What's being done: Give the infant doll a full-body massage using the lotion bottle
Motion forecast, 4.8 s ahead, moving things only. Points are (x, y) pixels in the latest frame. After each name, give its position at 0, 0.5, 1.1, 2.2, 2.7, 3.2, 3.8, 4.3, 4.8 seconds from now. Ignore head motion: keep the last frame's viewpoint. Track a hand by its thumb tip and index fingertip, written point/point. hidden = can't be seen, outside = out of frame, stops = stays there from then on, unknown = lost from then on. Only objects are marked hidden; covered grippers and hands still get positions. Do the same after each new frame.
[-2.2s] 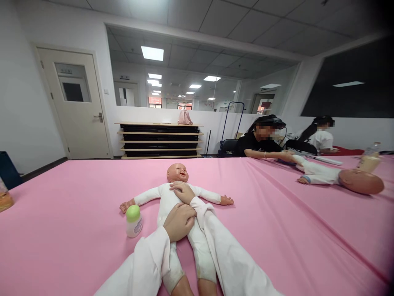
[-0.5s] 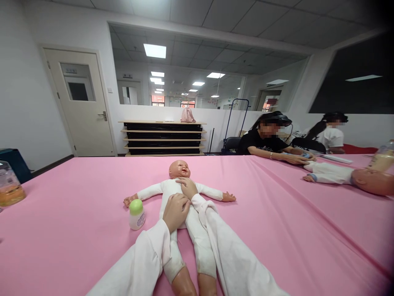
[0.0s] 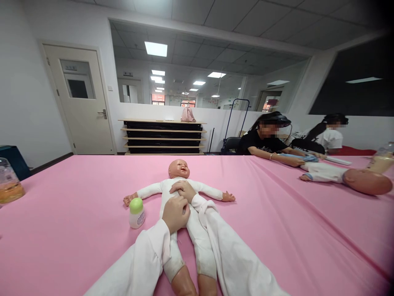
left hand: (186, 204)/(185, 208) (188, 200)/(190, 204) (193, 207)/(188, 213) (189, 204)/(187, 211) (195, 207)/(198, 212) (181, 195)/(183, 196) (200, 216)/(201, 213) (186, 198)/(190, 199) (193, 209)/(194, 209)
right hand: (175, 188)/(171, 192) (175, 184)/(174, 179) (169, 188)/(167, 183) (178, 189)/(169, 191) (175, 186)/(168, 187) (182, 181)/(182, 177) (177, 190)/(165, 191) (185, 183)/(178, 183) (178, 192)/(170, 197)

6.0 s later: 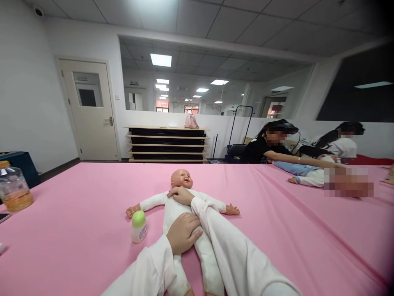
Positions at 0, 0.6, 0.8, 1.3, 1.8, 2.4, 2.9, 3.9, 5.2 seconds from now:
left hand: (202, 229)/(205, 226) (180, 211)/(182, 208) (185, 217)/(189, 216) (177, 196)/(180, 192) (159, 200)/(156, 188) (160, 201)/(159, 192) (168, 199)/(170, 191) (165, 197)/(165, 193) (156, 201)/(152, 188)
right hand: (176, 195)/(168, 197) (200, 203)/(195, 197) (198, 200)/(197, 200) (196, 200)/(193, 192) (205, 200)/(205, 191) (203, 199)/(205, 193) (197, 201)/(194, 192) (202, 199)/(203, 194) (202, 199)/(204, 189)

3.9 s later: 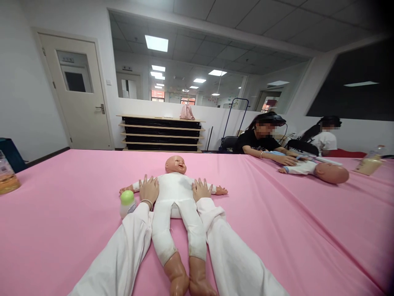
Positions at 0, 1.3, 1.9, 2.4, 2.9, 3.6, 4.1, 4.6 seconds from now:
left hand: (158, 182)/(158, 178) (149, 185)/(145, 174) (159, 184)/(161, 176) (152, 181)/(150, 176) (163, 183)/(164, 176) (152, 184)/(150, 178) (157, 184)/(159, 175) (158, 184)/(159, 180)
right hand: (193, 184)/(195, 179) (193, 183)/(196, 174) (189, 185)/(189, 177) (197, 183)/(199, 178) (189, 185)/(187, 178) (190, 186)/(193, 181) (187, 186)/(189, 179) (189, 184)/(190, 179)

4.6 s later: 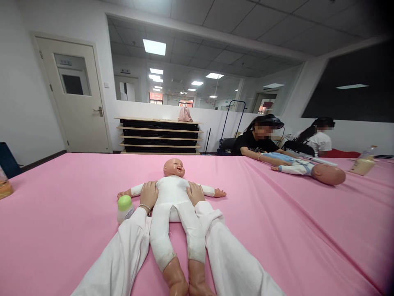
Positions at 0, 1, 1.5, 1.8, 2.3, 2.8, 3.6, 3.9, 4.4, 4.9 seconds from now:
left hand: (156, 188)/(158, 183) (154, 186)/(153, 179) (159, 186)/(160, 180) (157, 187)/(160, 181) (162, 186)/(165, 180) (160, 187)/(159, 180) (158, 188)/(160, 181) (154, 186)/(154, 184) (159, 186)/(158, 180) (158, 186)/(159, 183)

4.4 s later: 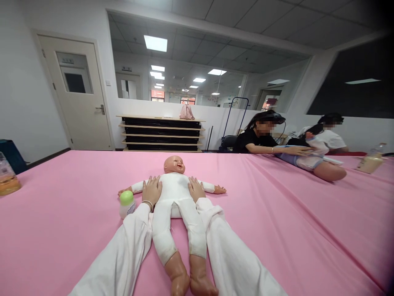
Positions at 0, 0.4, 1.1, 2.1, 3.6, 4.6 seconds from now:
left hand: (160, 183)/(159, 177) (159, 183)/(160, 179) (158, 181)/(160, 180) (163, 182)/(166, 179) (161, 182)/(163, 178) (154, 182)/(151, 177)
right hand: (186, 186)/(189, 180) (188, 186)/(190, 181) (189, 185)/(191, 181) (186, 184)/(188, 179) (186, 184)/(189, 178) (195, 183)/(197, 177)

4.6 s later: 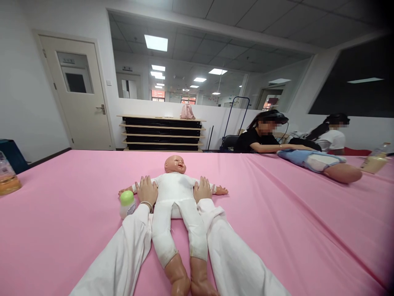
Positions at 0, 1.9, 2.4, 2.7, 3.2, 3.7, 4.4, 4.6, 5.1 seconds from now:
left hand: (154, 182)/(151, 177) (160, 183)/(161, 180) unknown

